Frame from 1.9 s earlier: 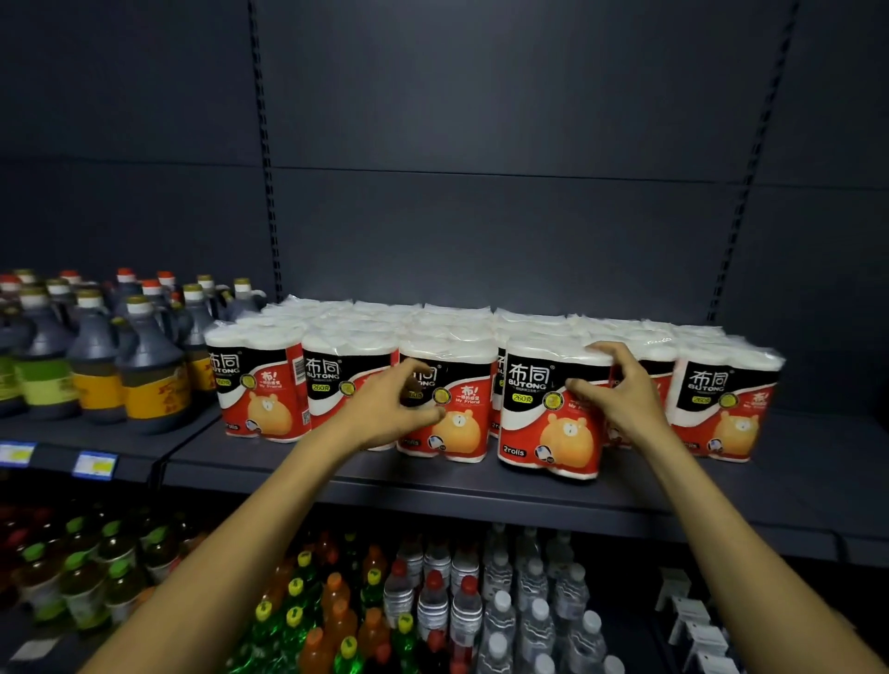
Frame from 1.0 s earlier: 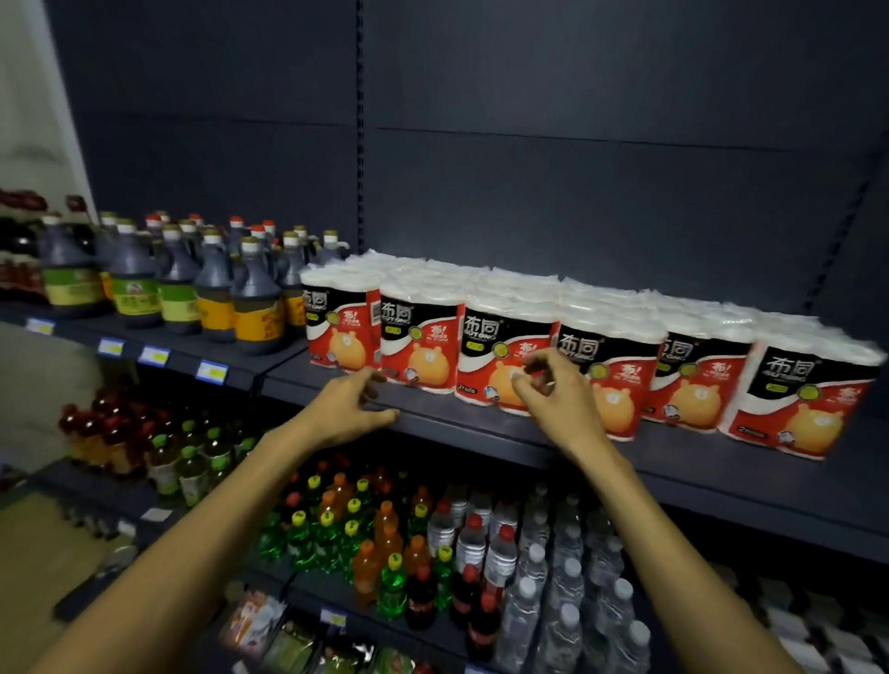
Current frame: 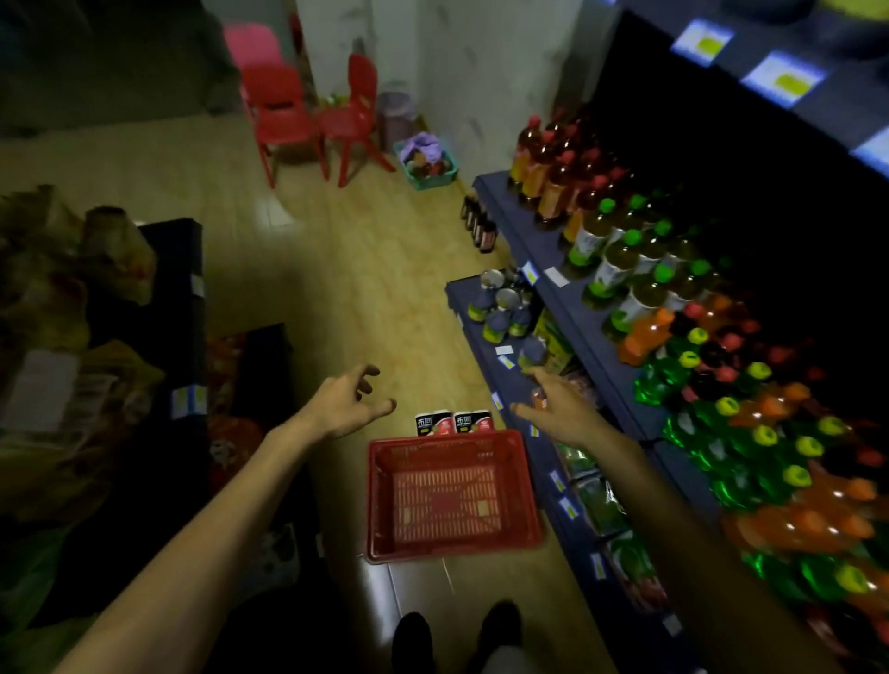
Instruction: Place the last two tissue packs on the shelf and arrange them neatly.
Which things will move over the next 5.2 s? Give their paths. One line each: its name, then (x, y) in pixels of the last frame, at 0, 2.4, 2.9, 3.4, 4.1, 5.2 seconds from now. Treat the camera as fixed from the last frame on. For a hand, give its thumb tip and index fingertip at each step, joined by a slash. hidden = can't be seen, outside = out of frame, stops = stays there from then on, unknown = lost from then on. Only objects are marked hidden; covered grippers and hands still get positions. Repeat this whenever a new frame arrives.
red and black two-roll tissue pack: (435, 425) (423, 389) (419, 395) (420, 399) (416, 386) (399, 176)
red and black two-roll tissue pack: (474, 424) hidden (468, 434) (460, 418) (457, 388) (534, 179)
left hand: (397, 404)/(380, 376) (422, 384)/(410, 367) (418, 389)/(408, 372) (419, 393)/(409, 376) (415, 382)/(404, 363) (380, 171)/(357, 98)

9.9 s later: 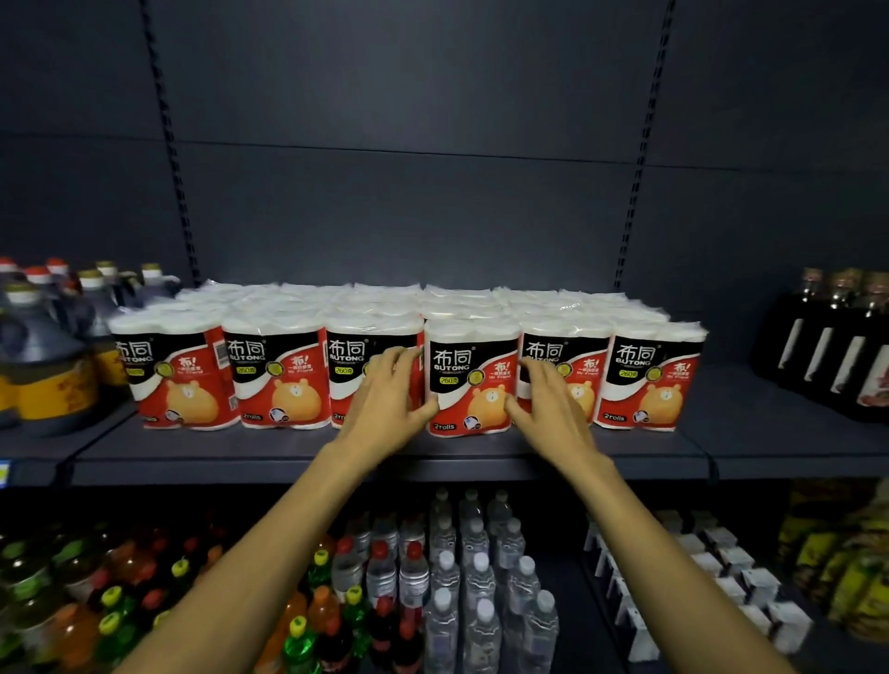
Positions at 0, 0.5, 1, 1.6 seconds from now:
left hand: (436, 397)/(419, 349) (454, 420)/(442, 345) (442, 416)/(416, 342) (399, 420)/(384, 353)
right hand: (507, 396)/(519, 362) (471, 421)/(485, 350) (489, 400)/(518, 344) (521, 413)/(555, 358)

